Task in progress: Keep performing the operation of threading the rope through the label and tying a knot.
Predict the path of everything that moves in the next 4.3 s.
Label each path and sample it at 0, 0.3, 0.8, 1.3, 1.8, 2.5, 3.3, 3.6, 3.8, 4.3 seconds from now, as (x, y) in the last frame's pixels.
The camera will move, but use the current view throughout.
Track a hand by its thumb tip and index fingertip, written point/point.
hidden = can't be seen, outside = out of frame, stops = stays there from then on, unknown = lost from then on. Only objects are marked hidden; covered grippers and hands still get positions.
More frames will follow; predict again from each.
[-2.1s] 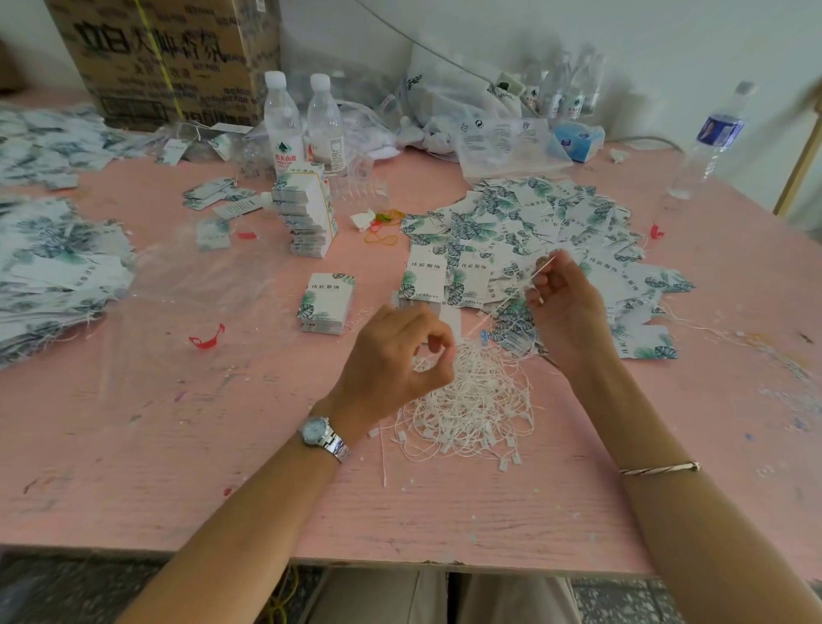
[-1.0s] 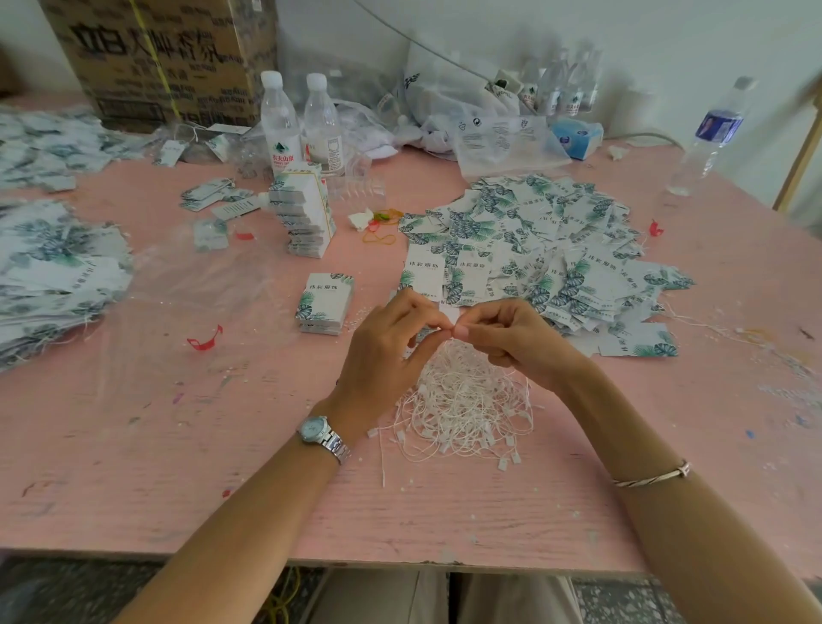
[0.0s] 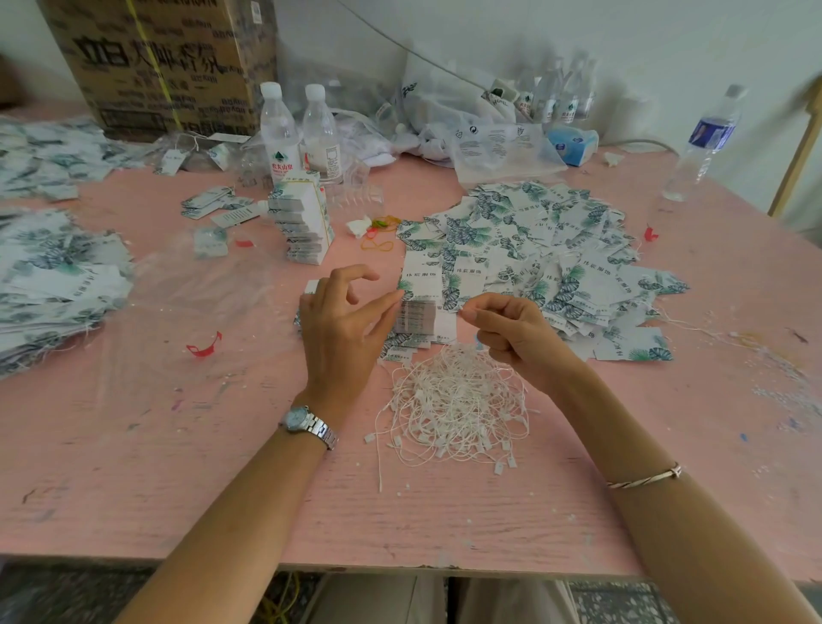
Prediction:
white string with plastic fastener: (457, 313) (476, 288) (476, 295) (468, 299) (456, 304) (451, 308) (447, 309) (451, 312) stops
white leaf-print paper tag: (421, 277) (441, 298) (468, 326) (450, 341) (451, 352) (452, 356) (453, 359) (466, 365) (483, 363) (483, 365)
left hand: (393, 298)/(395, 285) (421, 308)/(418, 306) (444, 274)/(424, 250) (428, 295)/(433, 293) (441, 309)/(445, 304) (442, 311)/(441, 301) (444, 313)/(440, 310) (408, 292)/(403, 288) (332, 270)/(314, 256) (307, 293)/(292, 299)
right hand: (464, 314)/(463, 317) (477, 292)/(479, 297) (479, 295)/(483, 297) (472, 300)/(473, 302) (461, 311)/(451, 307) (463, 317)/(455, 313) (457, 310)/(450, 309) (457, 314)/(457, 318) stops

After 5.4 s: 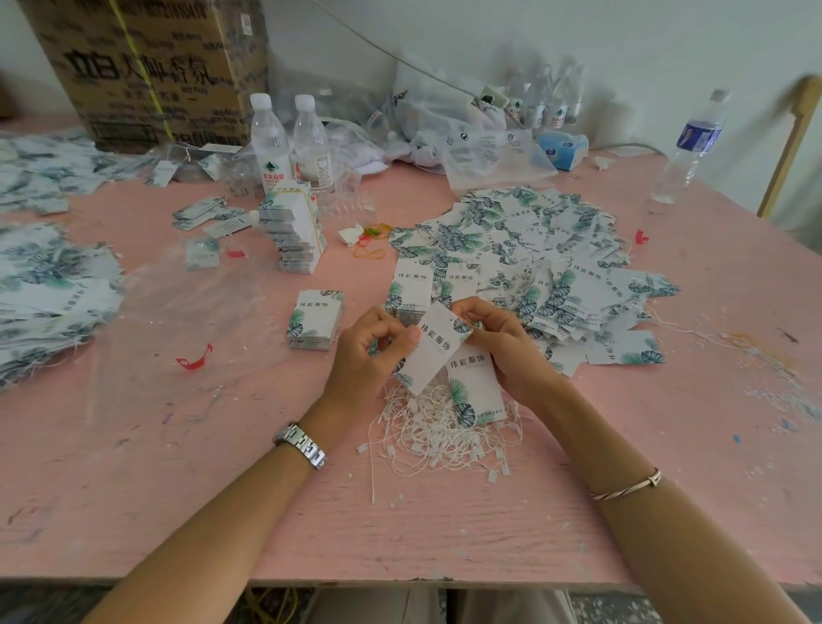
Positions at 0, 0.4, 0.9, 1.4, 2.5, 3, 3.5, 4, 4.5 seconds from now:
white string with plastic fastener: hidden hidden hidden (437, 322) (450, 325) (464, 334) (463, 341) (465, 346) (450, 323)
white leaf-print paper tag: (433, 347) (431, 349) (431, 348) (442, 365) (431, 371) (433, 376) (436, 374) (439, 379) (428, 364)
left hand: (413, 333)/(409, 346) (417, 332)/(413, 348) (419, 330)/(415, 348) (439, 342)/(422, 319) (398, 310)/(399, 311) (431, 348)/(426, 334) (440, 354)/(436, 345) (445, 346)/(444, 347) (409, 313)/(404, 326)
right hand: (452, 331)/(451, 322) (457, 339)/(451, 322) (460, 339)/(455, 322) (461, 349)/(448, 335) (491, 310)/(491, 307) (477, 318)/(475, 315) (465, 324)/(464, 321) (467, 323)/(463, 320) (480, 313)/(477, 306)

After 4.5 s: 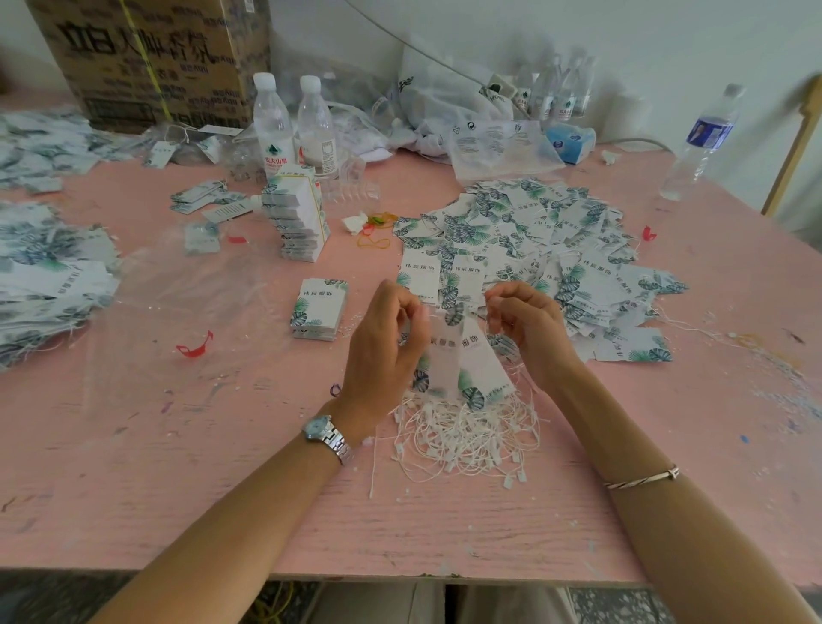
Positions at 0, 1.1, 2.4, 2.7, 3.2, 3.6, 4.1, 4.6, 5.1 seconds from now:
white string with plastic fastener: (459, 315) (462, 304) (454, 315) (452, 315) (448, 314) (453, 326) (451, 330) (454, 317) (486, 289)
left hand: (419, 304)/(412, 318) (447, 320)/(450, 299) (442, 319)/(445, 318) (440, 315)/(443, 316) (440, 317)/(442, 317) (451, 333)/(448, 329) (452, 329)/(443, 333) (456, 319)/(445, 313) (435, 318)/(450, 306)
right hand: (489, 306)/(486, 300) (477, 296)/(468, 298) (459, 311)/(459, 312) (457, 313)/(461, 315) (450, 314)/(454, 316) (455, 326)/(457, 330) (450, 333)/(450, 331) (458, 318)/(459, 315) (504, 288)/(515, 282)

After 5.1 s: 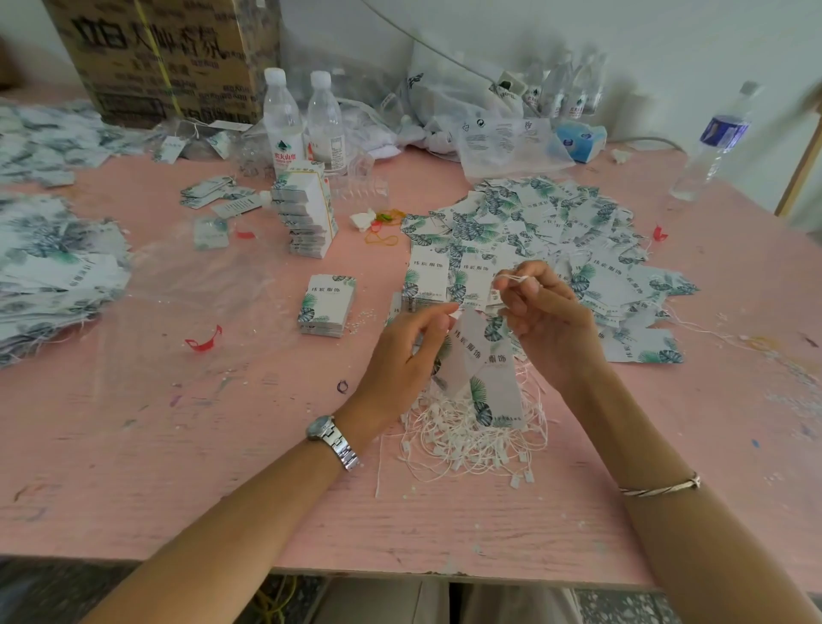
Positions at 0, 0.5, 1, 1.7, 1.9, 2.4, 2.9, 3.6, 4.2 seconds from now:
white string with plastic fastener: (495, 287) (505, 269) hidden hidden hidden hidden hidden hidden hidden
white leaf-print paper tag: (496, 382) (487, 342) (443, 302) (604, 275) hidden hidden hidden hidden hidden
white leaf-print paper tag: (460, 351) (481, 327) (438, 294) (600, 272) hidden hidden hidden hidden hidden
white string with plastic fastener: hidden hidden hidden hidden hidden (440, 354) (444, 334) (510, 324) (550, 326)
left hand: (443, 316)/(458, 304) (462, 333)/(468, 328) (427, 304)/(424, 306) (442, 322)/(439, 331) (448, 351)/(433, 350) (443, 351)/(435, 351) (446, 322)/(439, 328) (472, 370)/(470, 368) (480, 385)/(464, 383)
right hand: (514, 287)/(525, 280) (514, 275)/(518, 274) (463, 310)/(475, 280) (608, 290)/(615, 285) (592, 285)/(607, 278) (507, 291)/(504, 285) (449, 331)/(450, 328) (556, 253)/(551, 261) (592, 249)/(592, 252)

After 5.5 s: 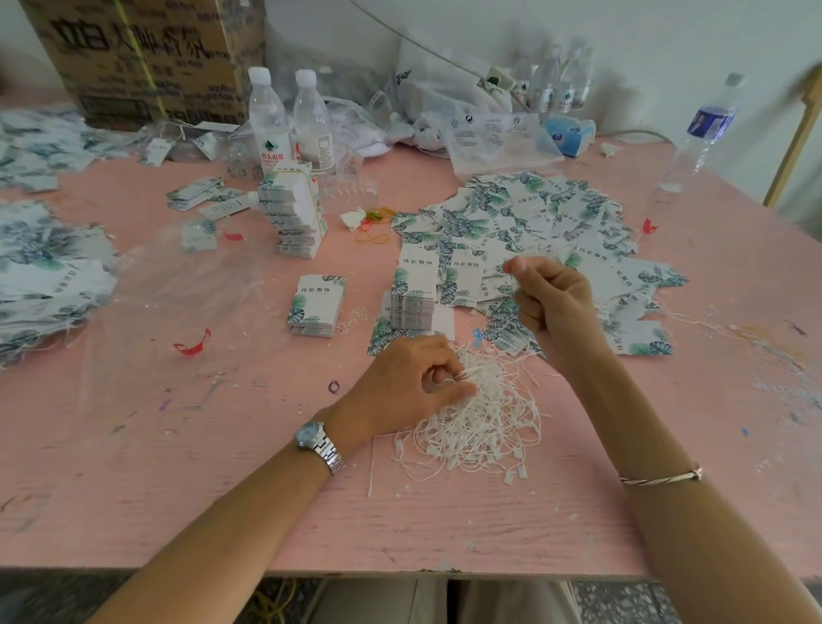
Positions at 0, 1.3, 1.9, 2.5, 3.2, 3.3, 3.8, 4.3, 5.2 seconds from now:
white string with plastic fastener: (524, 335) (529, 341) (530, 338) (571, 316) (529, 267) (497, 273) (481, 286) (473, 292) (460, 306)
white leaf-print paper tag: (416, 270) (416, 270) (416, 270) (416, 270) (416, 270) (416, 270) (417, 276) (442, 296) (458, 347)
left hand: (474, 386)/(460, 382) (477, 370)/(471, 329) (500, 370)/(510, 345) (486, 390)/(473, 388) (429, 302)/(428, 296) (403, 293)/(400, 268) (407, 302)/(407, 291) (436, 314)/(435, 313) (419, 304)/(402, 266)
right hand: (515, 262)/(505, 269) (518, 261)/(510, 270) (568, 249)/(555, 255) (634, 224)/(621, 226) (535, 256)/(526, 262) (511, 273)/(498, 276) (486, 288)/(481, 293) (483, 285)/(476, 289) (463, 310)/(463, 310)

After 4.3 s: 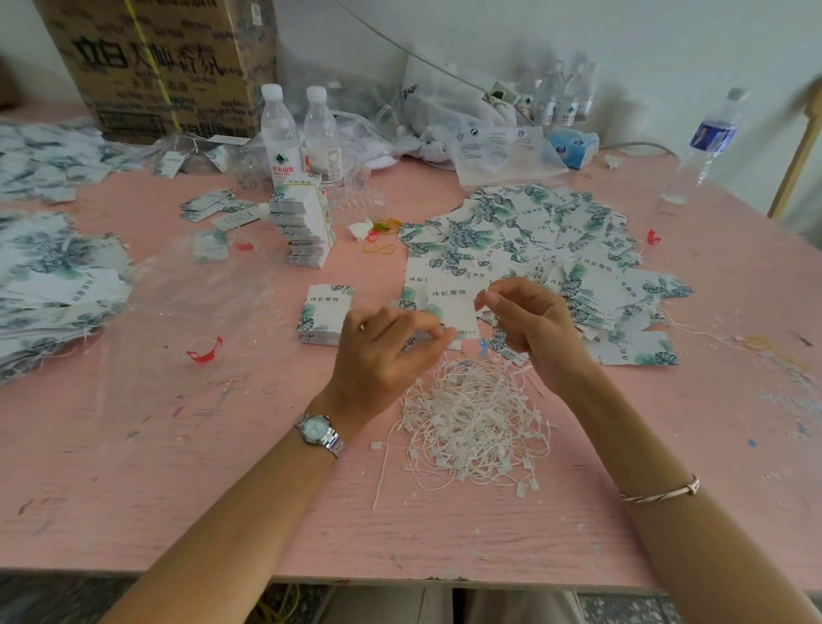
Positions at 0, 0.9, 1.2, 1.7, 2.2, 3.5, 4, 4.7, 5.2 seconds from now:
white string with plastic fastener: (479, 302) (466, 316) (465, 310) (450, 317) (433, 316) (439, 317) (443, 326) (443, 325) (461, 309)
white leaf-print paper tag: (450, 306) (466, 356) (464, 364) (452, 370) (447, 372) (447, 372) (463, 383) (463, 382) (468, 366)
white leaf-print paper tag: (325, 310) (325, 310) (325, 310) (325, 310) (325, 310) (325, 310) (325, 310) (314, 301) (428, 322)
left hand: (443, 324)/(442, 323) (427, 314)/(410, 277) (440, 319)/(437, 306) (446, 319)/(447, 317) (442, 322)/(440, 312) (434, 319)/(426, 317) (332, 282)/(300, 265) (304, 288)/(292, 298) (413, 308)/(408, 266)
right hand: (489, 296)/(482, 300) (470, 320)/(469, 320) (468, 316)/(468, 320) (458, 327)/(451, 324) (455, 331)/(449, 331) (449, 324)/(446, 328) (447, 326)/(445, 331) (449, 323)/(446, 329) (464, 304)/(461, 318)

